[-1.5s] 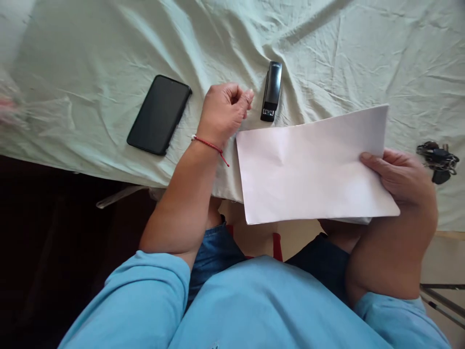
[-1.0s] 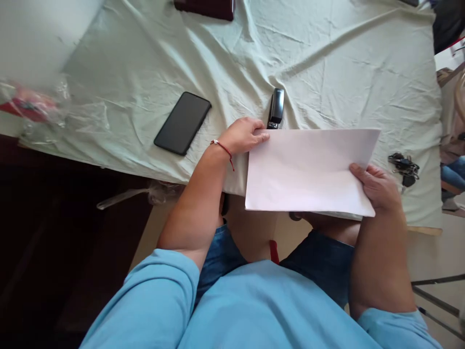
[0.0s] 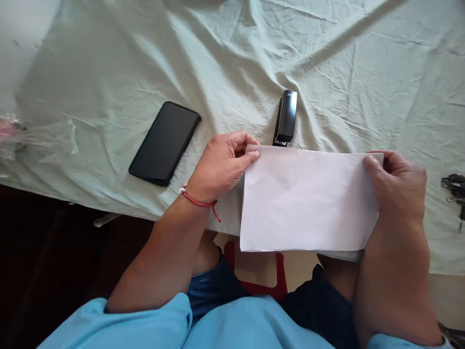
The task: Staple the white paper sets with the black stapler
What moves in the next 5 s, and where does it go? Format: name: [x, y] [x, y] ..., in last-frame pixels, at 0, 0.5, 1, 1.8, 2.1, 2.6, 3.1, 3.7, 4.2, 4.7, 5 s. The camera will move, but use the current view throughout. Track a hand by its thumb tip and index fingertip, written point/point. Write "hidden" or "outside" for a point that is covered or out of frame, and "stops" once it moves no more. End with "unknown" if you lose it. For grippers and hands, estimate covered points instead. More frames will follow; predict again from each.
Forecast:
stack of white paper sheets: [310, 200] [313, 192] [312, 189] [326, 160] [324, 158] [318, 151] [319, 147] [343, 115] [335, 114] [331, 108] [336, 121]
left hand: [260, 155]/[260, 155] [264, 143]/[259, 136] [263, 139]/[253, 138] [274, 146]/[256, 148] [275, 151]/[257, 156] [273, 132]/[252, 154] [273, 135]/[252, 150] [287, 141]/[266, 138] [279, 163]/[266, 138] [278, 167]/[270, 151] [283, 157]/[269, 150]
right hand: [371, 159]/[365, 156] [384, 156]/[376, 153] [377, 153]/[371, 161] [413, 146]/[409, 148] [399, 148]/[396, 149] [393, 151]/[393, 149] [395, 149]/[395, 143] outside [388, 166]/[401, 153] [390, 165]/[409, 154] [399, 164]/[401, 154]

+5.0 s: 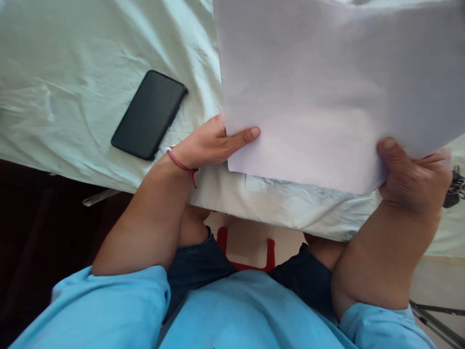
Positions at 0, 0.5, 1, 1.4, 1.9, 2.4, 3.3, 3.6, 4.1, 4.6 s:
stack of white paper sheets: [323, 97] [314, 155] [310, 183] [320, 182] [328, 177] [331, 172] [330, 174] [333, 175] [327, 186] [335, 128]
left hand: [267, 131]/[257, 128] [253, 134]/[246, 135] [250, 134]/[255, 122] [253, 132]/[260, 135] [258, 122]/[260, 119] [272, 122]/[284, 113] [273, 112]/[281, 111] [272, 115]/[282, 112] [271, 110]/[268, 102] [268, 104]/[253, 124]
right hand: [382, 144]/[386, 136] [353, 167]/[349, 166] [361, 166]/[352, 161] [371, 162]/[361, 157] [381, 157]/[375, 149] [388, 155]/[382, 146] [388, 158]/[380, 150] [389, 157]/[382, 150] [381, 159]/[375, 149] [423, 137]/[427, 118]

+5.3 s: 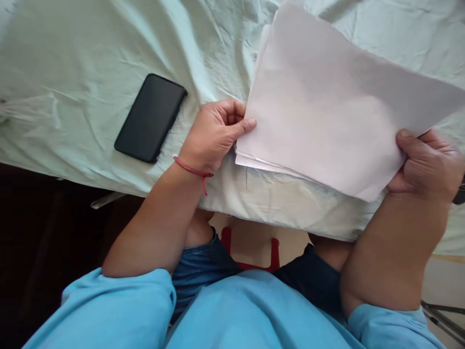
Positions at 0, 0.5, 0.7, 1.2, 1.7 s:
left hand: [269, 113]/[246, 125] [267, 119]/[247, 127] [265, 116]/[242, 130] [262, 110]/[237, 130] [271, 123]/[247, 135]
right hand: [395, 134]/[402, 124] [400, 132]/[406, 122] [401, 132]/[406, 122] [401, 129]/[406, 127] [407, 129]/[415, 146]

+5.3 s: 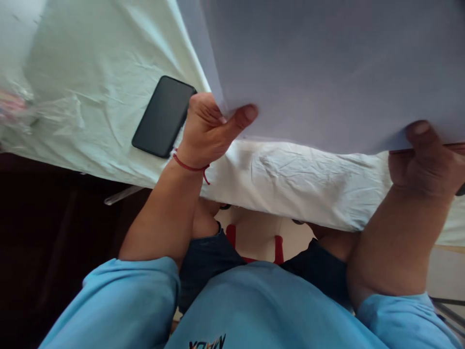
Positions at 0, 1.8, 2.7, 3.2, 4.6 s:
stack of white paper sheets: [331, 73] [328, 128] [334, 160] [338, 156] [334, 161]
left hand: [259, 108]/[240, 128] [263, 108]/[248, 132] [261, 135]/[266, 136] [259, 127]/[260, 130] [264, 132]/[258, 135]
right hand: [411, 127]/[423, 111] [383, 138]/[381, 134] [375, 154]/[370, 155] [381, 153]/[377, 152] [376, 159]/[369, 152]

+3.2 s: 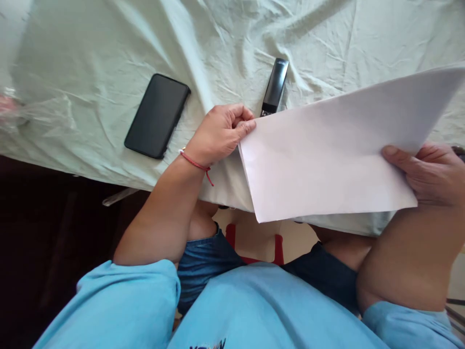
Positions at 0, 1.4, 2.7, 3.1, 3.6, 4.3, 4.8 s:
stack of white paper sheets: [338, 155] [334, 160] [334, 170] [333, 170] [326, 171] [332, 107] [332, 88]
left hand: [255, 126]/[256, 129] [260, 131]/[255, 134] [265, 119]/[266, 79] [256, 119]/[271, 91] [263, 112]/[260, 83] [268, 118]/[257, 132] [259, 107]/[260, 119]
right hand: [384, 152]/[379, 150] [379, 157]/[371, 151] [388, 151]/[380, 144] [386, 152]/[379, 145] [380, 155]/[375, 152] [412, 125]/[419, 105] [419, 117]/[410, 110]

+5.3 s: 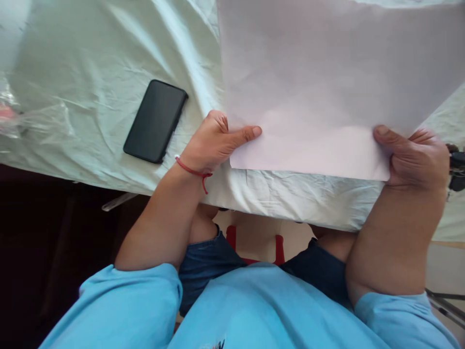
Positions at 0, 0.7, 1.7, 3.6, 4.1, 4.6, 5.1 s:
stack of white paper sheets: [323, 92] [328, 97] [324, 131] [332, 176] [334, 177] [334, 117] [309, 112]
left hand: [265, 129]/[259, 119] [270, 143]/[262, 158] [256, 131]/[240, 141] [262, 113]/[264, 102] [265, 117]/[267, 102] [280, 107]/[263, 112] [241, 100]/[223, 125]
right hand: [378, 131]/[379, 118] [402, 124]/[403, 114] [371, 145]/[367, 140] [372, 154]/[368, 156] [377, 151]/[371, 151] [413, 122]/[406, 115] [374, 126]/[372, 115]

